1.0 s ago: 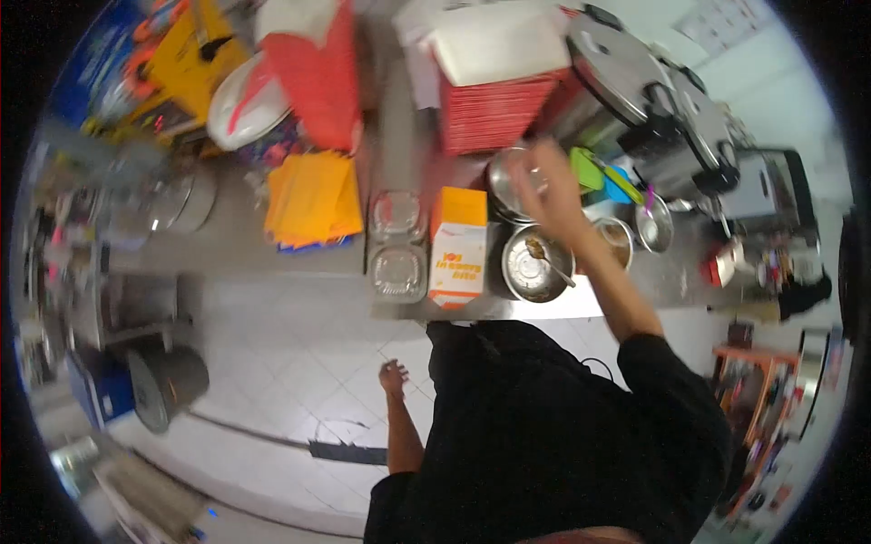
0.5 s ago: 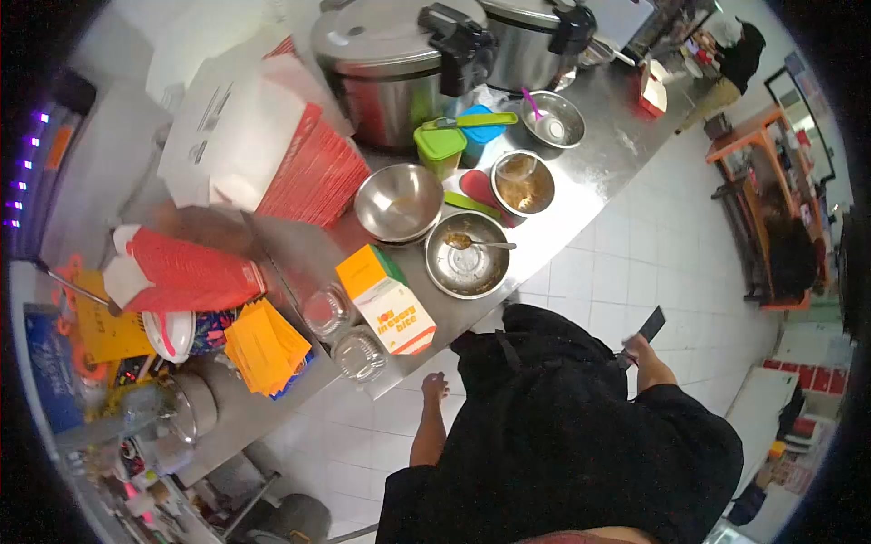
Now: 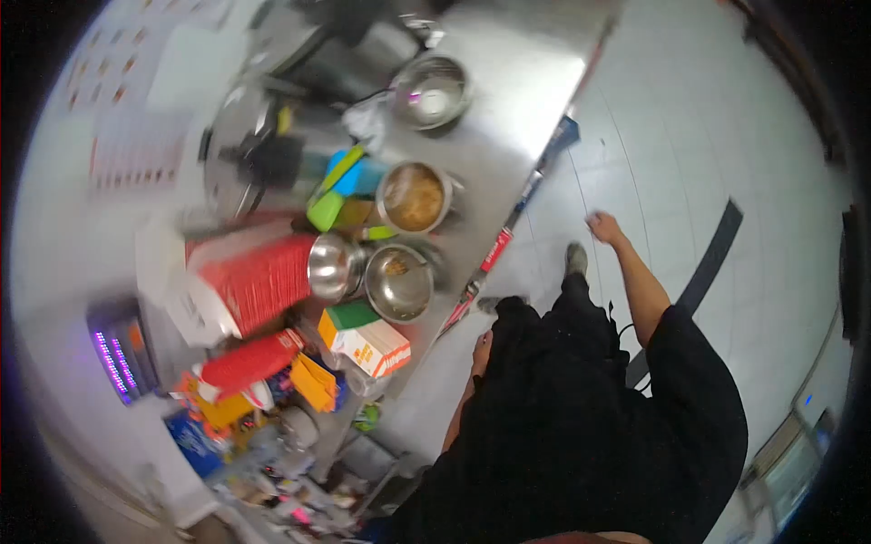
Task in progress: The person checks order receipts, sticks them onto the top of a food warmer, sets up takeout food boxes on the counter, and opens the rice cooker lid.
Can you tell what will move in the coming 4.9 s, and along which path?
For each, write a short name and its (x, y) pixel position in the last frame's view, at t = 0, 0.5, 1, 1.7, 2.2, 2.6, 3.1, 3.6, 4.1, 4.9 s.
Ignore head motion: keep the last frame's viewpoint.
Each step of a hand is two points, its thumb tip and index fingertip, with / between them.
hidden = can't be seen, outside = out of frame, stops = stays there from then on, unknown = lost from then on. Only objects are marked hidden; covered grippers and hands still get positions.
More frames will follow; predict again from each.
blue and white takeout box: hidden (561, 138) (561, 138) (561, 138) (559, 126) (599, 172) (669, 214) (473, 245) (370, 355) (369, 373)
blue and white takeout box: hidden hidden hidden hidden hidden (575, 177) (626, 223) (501, 222) (429, 298) (416, 322)
left hand: (487, 338)/(481, 336) (554, 168)/(549, 143) (550, 150)/(532, 122) (557, 152)/(541, 123) (554, 153)/(541, 124) (550, 151)/(544, 123) (559, 142)/(550, 126) (402, 259)/(399, 238) (338, 333)/(348, 310) (337, 346)/(345, 318)
right hand: (589, 219)/(593, 221) (606, 274)/(608, 282) (555, 186)/(553, 188) (584, 135)/(586, 144) (555, 118)/(578, 125) (617, 175)/(615, 177) (717, 226)/(692, 186) (557, 204)/(567, 146) (360, 288)/(346, 281) (375, 332)/(365, 338)

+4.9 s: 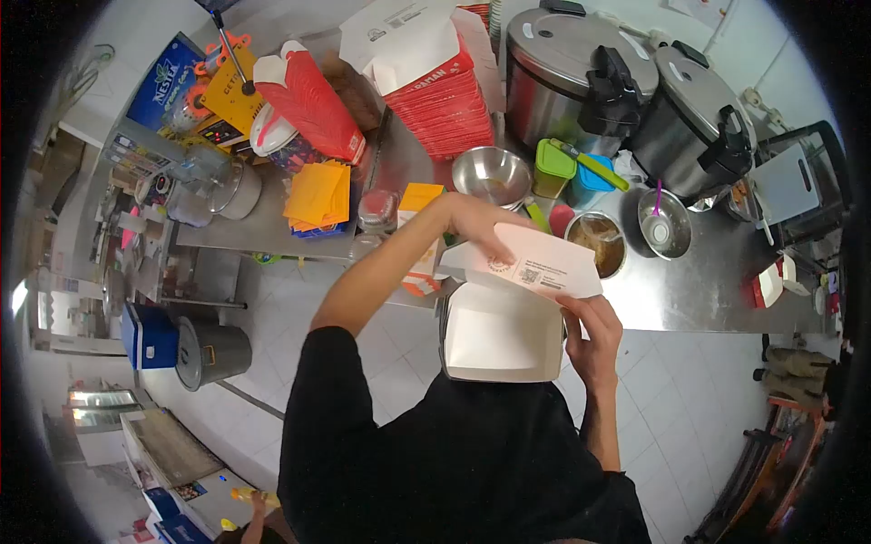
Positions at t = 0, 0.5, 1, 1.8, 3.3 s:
blue and white takeout box: (509, 316) (674, 277) (648, 305) (669, 422) (752, 272)
blue and white takeout box: (509, 305) (422, 195) (408, 148) (425, 158) (425, 158)
left hand: (512, 261)/(534, 254) (369, 165)/(374, 148) (388, 132)/(388, 109) (668, 393)/(663, 395) (726, 276)/(717, 275)
right hand: (573, 310)/(573, 307) (737, 332)/(739, 324) (698, 352)/(693, 349) (679, 468)/(676, 455) (768, 297)/(764, 296)

